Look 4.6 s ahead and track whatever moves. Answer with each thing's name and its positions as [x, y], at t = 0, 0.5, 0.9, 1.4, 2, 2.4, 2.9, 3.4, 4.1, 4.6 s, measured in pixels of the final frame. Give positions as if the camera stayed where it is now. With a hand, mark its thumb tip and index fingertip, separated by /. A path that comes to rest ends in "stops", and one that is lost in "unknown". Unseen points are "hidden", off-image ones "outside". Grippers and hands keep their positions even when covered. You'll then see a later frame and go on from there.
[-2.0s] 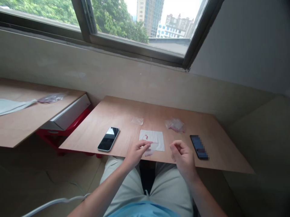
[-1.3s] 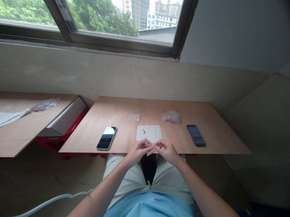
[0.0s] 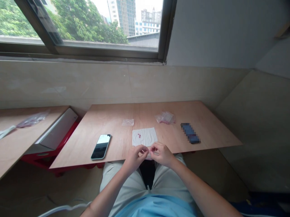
small clear zip bag: [149, 154] [148, 154] [145, 152] [147, 152] [166, 119] stops
small clear zip bag: [128, 122] [128, 122] [128, 122] [128, 122] [128, 122] [128, 122] [131, 122] [134, 120] [135, 137] [134, 138]
left hand: [149, 152]/[149, 153] [147, 149]/[147, 151] [142, 146]/[142, 148] [142, 145]/[143, 146] [140, 144]/[140, 139] [132, 130]/[133, 127] [133, 125]/[134, 118] [137, 121]/[137, 116] [137, 137]/[136, 132] [135, 139]/[135, 134]
right hand: [152, 152]/[152, 153] [151, 151]/[152, 153] [148, 150]/[153, 154] [147, 153]/[148, 152] [170, 119]/[170, 118] [170, 131]/[169, 130] [167, 134]/[165, 134] [167, 133]/[165, 133] [161, 141]/[160, 140] [140, 136]/[139, 135]

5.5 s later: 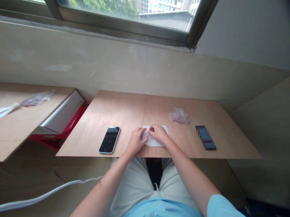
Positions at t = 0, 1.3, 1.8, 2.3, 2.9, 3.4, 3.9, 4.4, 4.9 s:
small clear zip bag: [145, 135] [146, 135] [146, 135] [146, 135] [146, 135] [146, 135] [147, 134] [169, 160] [169, 156]
left hand: [147, 136]/[148, 130] [148, 136]/[148, 130] [148, 136]/[148, 130] [148, 136]/[148, 130] [148, 136]/[148, 130] [148, 136]/[148, 130] [144, 127]/[149, 124] [161, 146]/[167, 147] [167, 152]/[167, 151]
right hand: [150, 131]/[150, 132] [157, 125]/[155, 126] [152, 133]/[149, 132] [159, 124]/[156, 126] [153, 132]/[152, 133] [158, 129]/[156, 130] [174, 138]/[172, 139] [172, 153]/[170, 151] [170, 152]/[170, 154]

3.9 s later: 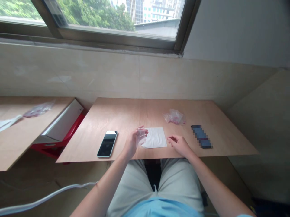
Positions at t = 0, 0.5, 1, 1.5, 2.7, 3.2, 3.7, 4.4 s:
small clear zip bag: [141, 136] [160, 159] [161, 155] [161, 152] [162, 152] [161, 153] stops
left hand: [138, 130]/[144, 127] [154, 147]/[160, 147] [160, 152]/[161, 151] [158, 150]/[158, 149] [158, 150]/[158, 151] [160, 152]/[158, 153] [160, 153]/[160, 154] [160, 153]/[159, 156]
right hand: [168, 139]/[167, 140] [164, 152]/[163, 151] [163, 151]/[163, 154] [165, 149]/[165, 150] [165, 150]/[165, 150] [163, 152]/[163, 153] [162, 155]/[162, 156] [163, 154]/[163, 155]

